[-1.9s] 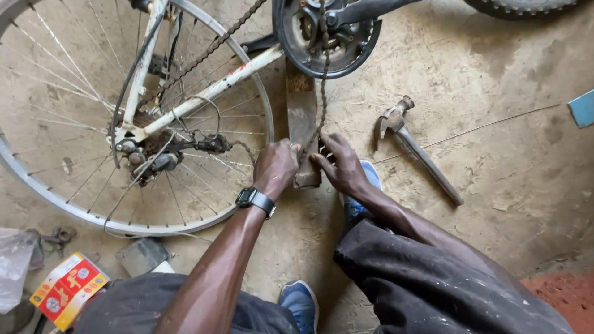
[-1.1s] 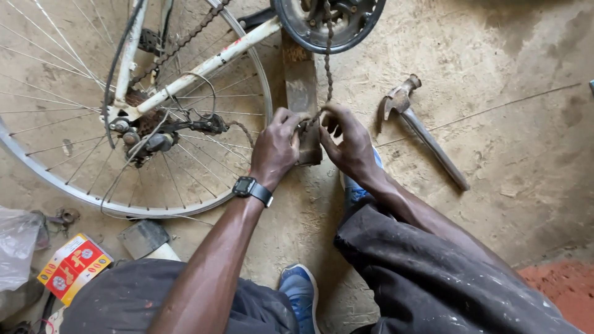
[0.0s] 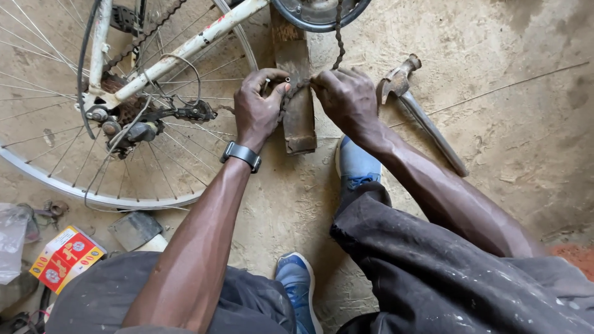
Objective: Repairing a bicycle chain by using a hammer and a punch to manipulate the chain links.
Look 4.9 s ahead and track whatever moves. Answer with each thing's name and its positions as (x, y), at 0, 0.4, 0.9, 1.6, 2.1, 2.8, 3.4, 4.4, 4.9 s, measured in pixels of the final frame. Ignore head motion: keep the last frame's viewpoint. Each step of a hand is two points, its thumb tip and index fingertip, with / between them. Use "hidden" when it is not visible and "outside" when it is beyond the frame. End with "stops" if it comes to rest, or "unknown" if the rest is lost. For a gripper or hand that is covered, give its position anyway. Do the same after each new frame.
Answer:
rusty bicycle chain: (303, 86) (296, 95) (289, 102) (298, 124) (286, 120) (296, 112) (297, 107) stops
small metal punch: (287, 80) (268, 106) (263, 107) (284, 136) (280, 122) (276, 104) hidden hidden (283, 95)
left hand: (287, 86)/(287, 78) (261, 107)/(267, 97) (261, 110)/(264, 103) (283, 134)/(283, 129) (270, 120)/(272, 113) (290, 110)/(293, 101) (287, 115)/(281, 121) (290, 117)/(283, 124) (276, 94)/(287, 96)
right hand: (314, 81)/(322, 84) (306, 91)/(314, 85) (300, 94)/(303, 92) (310, 112)/(311, 106) (301, 103)/(299, 103) (305, 105)/(306, 100) (302, 99)/(305, 97) stops

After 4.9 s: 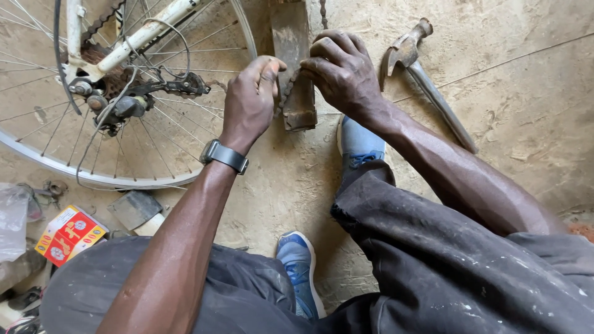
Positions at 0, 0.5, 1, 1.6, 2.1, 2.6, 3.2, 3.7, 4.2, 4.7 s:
claw hammer: (426, 82) (426, 82) (426, 82) (426, 82) (426, 82) (426, 82) (420, 75) (333, 107) (350, 100) (361, 88)
rusty bicycle chain: (294, 76) (298, 73) (297, 75) (296, 74) (296, 76) (297, 74) (283, 81) stops
small metal punch: (278, 67) (272, 70) (285, 78) (288, 79) (288, 80) (288, 79) (288, 85) (285, 89) (287, 87) (287, 84)
left hand: (271, 65)/(283, 67) (267, 77)/(274, 67) (278, 83)/(282, 80) (280, 82)/(284, 80) (277, 81)/(282, 84) (279, 85)/(283, 88) (281, 92)/(281, 93) stops
right hand: (301, 70)/(303, 63) (302, 67)/(304, 62) (302, 68)/(304, 63) (303, 68)/(305, 64) (304, 69)/(305, 64) (306, 68)/(303, 59) (430, 103)/(439, 99) (356, 141)/(355, 117) (369, 135)/(372, 109) (363, 125)/(365, 107)

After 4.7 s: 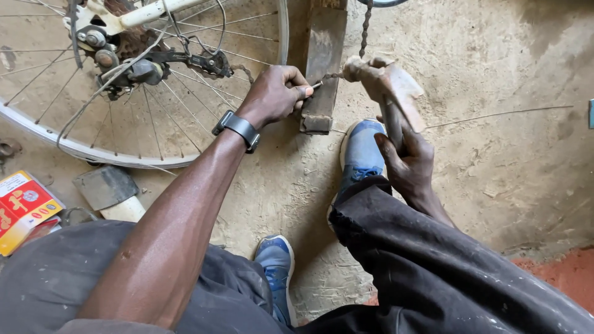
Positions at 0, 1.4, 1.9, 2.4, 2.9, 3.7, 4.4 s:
claw hammer: (390, 104) (331, 45) (333, 45) (331, 48) (331, 48) (340, 40) (338, 34)
rusty bicycle chain: (332, 76) (345, 79) (348, 78) (349, 78) (353, 77) (363, 78) (358, 76)
right hand: (380, 139)/(386, 123) (338, 82)/(350, 79) (342, 80)/(350, 77) (343, 80)/(350, 76) (343, 80)/(351, 77) (343, 72)/(348, 65) (338, 73)/(343, 66)

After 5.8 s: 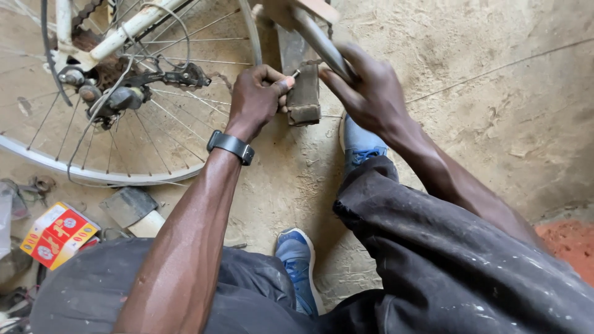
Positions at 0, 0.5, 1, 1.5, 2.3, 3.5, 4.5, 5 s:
claw hammer: (314, 35) (334, 91) (315, 90) (342, 93) (331, 95) (367, 84) (396, 91) (428, 65)
small metal punch: (295, 75) (295, 76) (297, 81) (292, 78) (294, 76) (292, 74) (292, 93) (286, 78)
left hand: (290, 83)/(287, 86) (288, 81)/(286, 86) (286, 83)/(287, 84) (286, 87)/(285, 86) (284, 86)/(288, 86) (286, 91)/(288, 90) (284, 99)/(286, 97) (278, 88)/(281, 88)
right hand: (324, 76)/(329, 53) (357, 123)/(364, 92) (352, 119)/(353, 93) (361, 127)/(373, 104) (356, 124)/(359, 103) (366, 117)/(371, 127) (401, 123)/(409, 99) (430, 88)/(444, 69)

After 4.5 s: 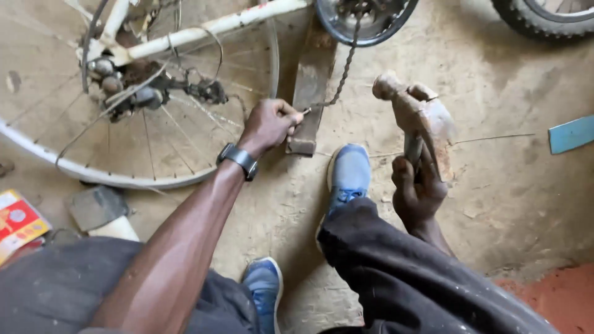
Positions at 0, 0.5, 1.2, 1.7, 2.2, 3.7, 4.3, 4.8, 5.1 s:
claw hammer: (416, 128) (428, 113) (427, 123) (427, 123) (427, 123) (427, 123) (427, 123) (427, 123) (427, 117)
rusty bicycle chain: (325, 104) (325, 104) (330, 92) (333, 91) (334, 88) (326, 92) (326, 90) (332, 88) (332, 88)
small metal punch: (306, 111) (306, 97) (304, 96) (308, 88) (313, 90) (310, 98) stops
left hand: (298, 116)/(299, 114) (297, 105)/(299, 105) (297, 102)/(297, 103) (300, 92)/(301, 92) (303, 97)/(303, 95) (302, 102)/(303, 103) (301, 101)/(295, 106) stops
right hand: (404, 156)/(414, 137) (421, 132)/(435, 119) (316, 109)/(325, 96) (318, 109)/(333, 96) (320, 111)/(333, 96) (327, 92)/(330, 89) (328, 93)/(331, 89) (383, 113)/(391, 101) (420, 153)/(427, 142)

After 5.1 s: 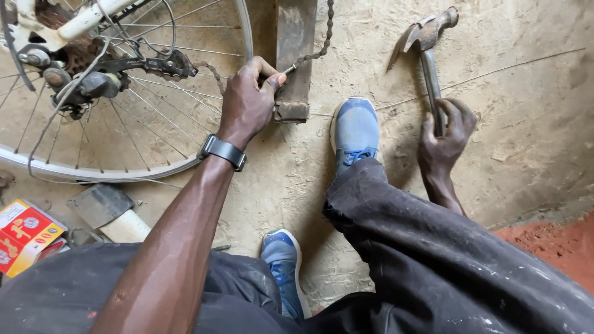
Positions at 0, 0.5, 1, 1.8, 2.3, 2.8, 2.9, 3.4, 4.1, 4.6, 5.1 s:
claw hammer: (431, 72) (431, 72) (439, 74) (365, 94) (321, 87) (350, 89) (401, 78) (442, 76) (453, 80) stops
rusty bicycle chain: (311, 57) (311, 57) (311, 57) (311, 57) (311, 57) (311, 57) (311, 57) (311, 57) (299, 63) (301, 58) (303, 59)
small metal punch: (289, 71) (290, 70) (292, 70) (292, 69) (287, 71) (287, 81) (286, 70) (285, 70) (280, 63) (275, 57) (286, 62)
left hand: (281, 77)/(275, 83) (281, 78)/(277, 82) (285, 79)/(282, 82) (282, 77)/(281, 80) (283, 82)/(282, 85) (280, 82)/(278, 87) (281, 84)/(278, 88) (278, 81)/(277, 84) (275, 66)/(274, 66) (287, 66)/(281, 52) (293, 68)/(294, 55)
right hand: (429, 115)/(436, 100) (434, 119)/(444, 107) (433, 112)/(433, 116) (401, 125)/(393, 118) (364, 124)/(367, 108) (419, 117)/(423, 114) (417, 121)/(425, 114) (436, 102)/(450, 91) (304, 57)/(308, 56) stops

